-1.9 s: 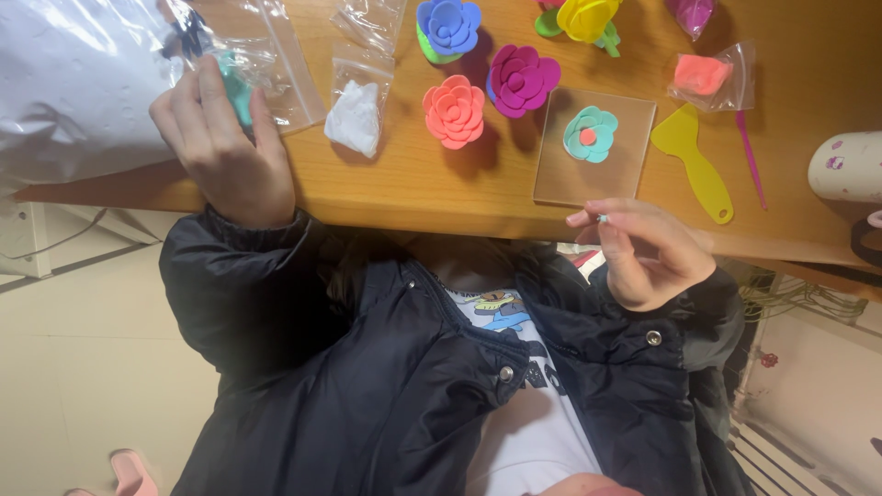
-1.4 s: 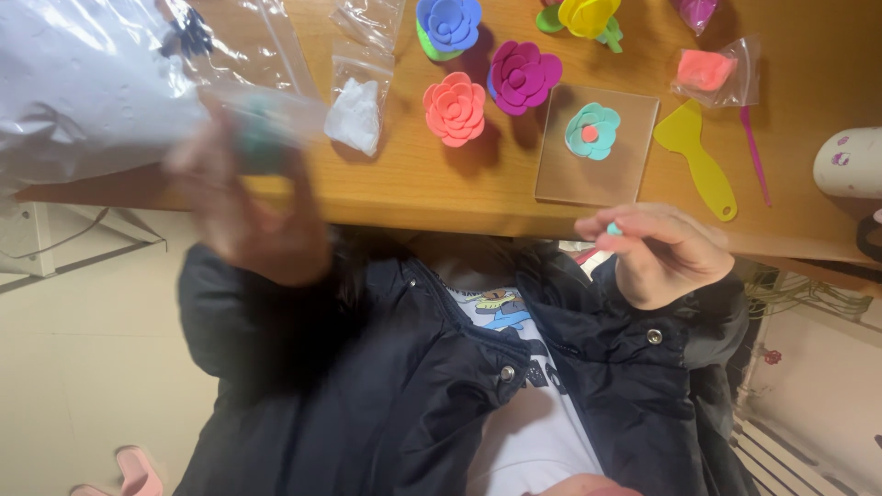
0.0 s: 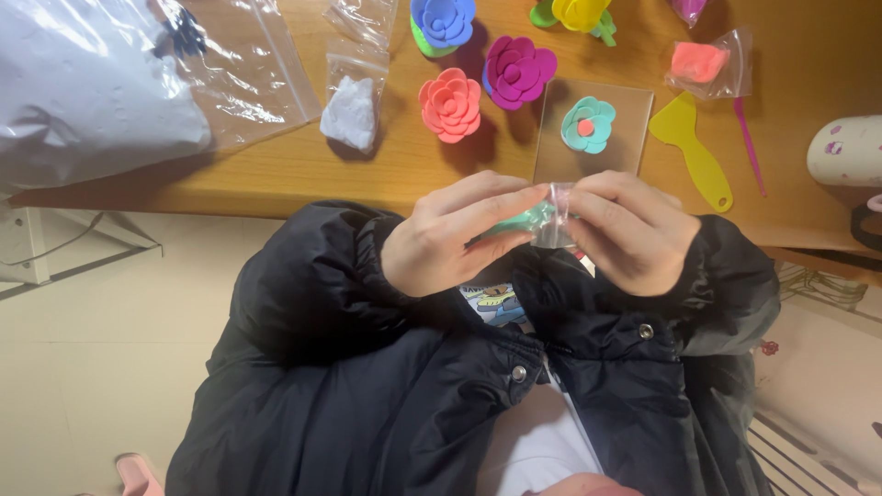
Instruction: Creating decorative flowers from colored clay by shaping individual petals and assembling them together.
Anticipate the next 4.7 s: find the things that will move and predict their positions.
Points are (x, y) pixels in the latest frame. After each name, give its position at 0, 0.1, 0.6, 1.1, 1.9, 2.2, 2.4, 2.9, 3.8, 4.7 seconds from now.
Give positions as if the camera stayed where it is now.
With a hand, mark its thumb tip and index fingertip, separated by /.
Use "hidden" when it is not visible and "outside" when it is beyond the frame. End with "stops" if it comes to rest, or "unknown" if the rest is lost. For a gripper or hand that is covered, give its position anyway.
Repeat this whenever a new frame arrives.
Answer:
small clear bag of teal clay: (522, 218) (521, 218) (422, 174) (230, 82) (238, 76) stops
small piece of teal clay: hidden hidden hidden (588, 201) (538, 231) (541, 238) (542, 242) (546, 253) hidden (559, 237)
left hand: (525, 236)/(542, 188) (522, 237)/(542, 189) (430, 186)/(419, 156) (232, 104)/(183, 57) (526, 240)/(535, 229) (534, 241)/(548, 242) (533, 241)/(547, 236) (533, 252)/(549, 245) (535, 279)/(535, 254) (457, 191)/(446, 185)
right hand: (561, 222)/(563, 197) (553, 210)/(557, 191) (594, 189)/(594, 187) (600, 194)/(597, 192) (548, 241)/(551, 229) (529, 246)/(537, 223) (523, 248)/(525, 221) (531, 261)/(544, 234) (534, 257)/(536, 244) (565, 241)/(573, 231)

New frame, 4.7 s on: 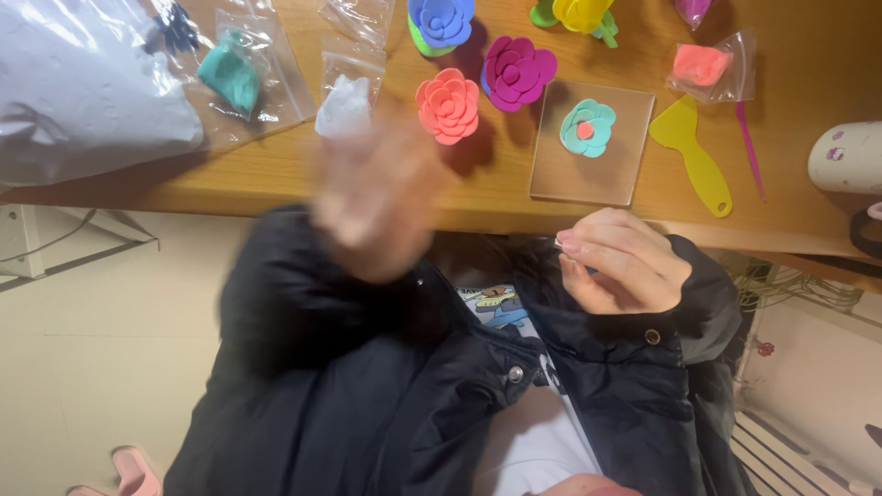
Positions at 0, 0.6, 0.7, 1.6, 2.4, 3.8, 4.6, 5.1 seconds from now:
small clear bag of teal clay: (229, 74) (239, 69) (245, 66) (520, 244) (507, 261) (227, 85) stops
small piece of teal clay: (558, 242) (559, 243) (559, 242) hidden hidden (549, 243) (537, 256) (529, 264)
left hand: (455, 194)/(444, 188) (274, 100)/(213, 27) (271, 97)/(219, 27) (511, 259)/(529, 222) (504, 280)/(518, 244) (490, 241)/(498, 213) (528, 275)/(543, 245) (526, 279)/(528, 251)
right hand: (565, 246)/(572, 236) (561, 240)/(572, 227) (564, 235)/(572, 224) (549, 253)/(555, 239) (541, 256)/(545, 239) (561, 243)/(563, 232) (535, 255)/(537, 251) (523, 270)/(527, 249)

